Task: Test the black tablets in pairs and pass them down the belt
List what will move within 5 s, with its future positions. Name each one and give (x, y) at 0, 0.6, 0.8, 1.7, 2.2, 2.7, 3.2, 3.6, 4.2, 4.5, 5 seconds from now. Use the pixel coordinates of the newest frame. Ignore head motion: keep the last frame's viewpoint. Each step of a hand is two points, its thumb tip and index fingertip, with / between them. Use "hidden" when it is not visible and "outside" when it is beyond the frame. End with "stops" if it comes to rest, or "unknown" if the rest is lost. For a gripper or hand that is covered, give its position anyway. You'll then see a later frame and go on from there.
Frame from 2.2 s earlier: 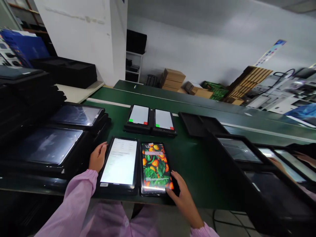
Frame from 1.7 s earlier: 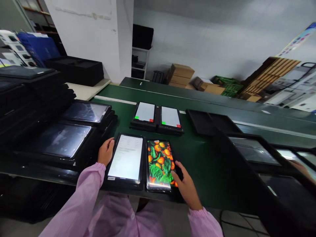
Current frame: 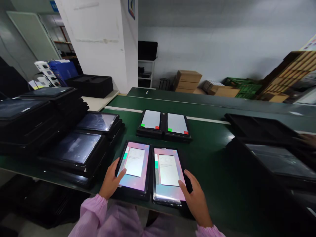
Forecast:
right hand: (181, 181)/(184, 171) (172, 190)/(175, 179) (168, 194)/(169, 182) (176, 181)/(177, 170) (179, 145)/(176, 143) (182, 149)/(179, 146) (184, 165)/(185, 158) (189, 171)/(187, 164) (185, 170)/(182, 164) stops

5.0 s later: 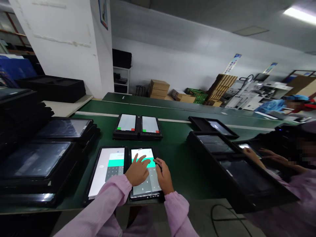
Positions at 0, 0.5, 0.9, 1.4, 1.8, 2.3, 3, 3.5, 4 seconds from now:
left hand: (146, 169)/(153, 163) (127, 178)/(135, 168) (128, 180)/(137, 170) (109, 175)/(115, 165) (107, 171)/(113, 162) (99, 158)/(97, 149) (109, 174)/(117, 166) (101, 174)/(109, 166) (90, 187)/(99, 176)
right hand: (157, 165)/(156, 159) (150, 172)/(148, 165) (153, 168)/(151, 162) (150, 170)/(148, 163) (161, 164)/(161, 159) (159, 166)/(159, 162) (123, 169)/(118, 164) (124, 169)/(120, 164) (110, 180)/(105, 174)

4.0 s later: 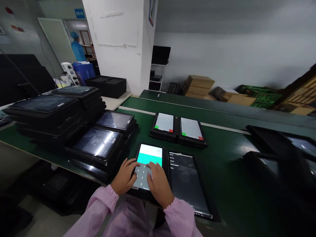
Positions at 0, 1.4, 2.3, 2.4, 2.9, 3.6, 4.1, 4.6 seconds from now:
left hand: (134, 173)/(141, 165) (131, 166)/(134, 158) (134, 172)/(137, 162) (134, 171)/(139, 163) (130, 167)/(134, 159) (139, 143)/(140, 137) (143, 145)/(143, 137) (143, 146)/(142, 138)
right hand: (151, 173)/(146, 165) (164, 176)/(160, 168) (150, 173)/(145, 164) (156, 170)/(152, 161) (160, 167)/(157, 160) (194, 158)/(195, 152) (195, 159)/(195, 152) (199, 162)/(196, 155)

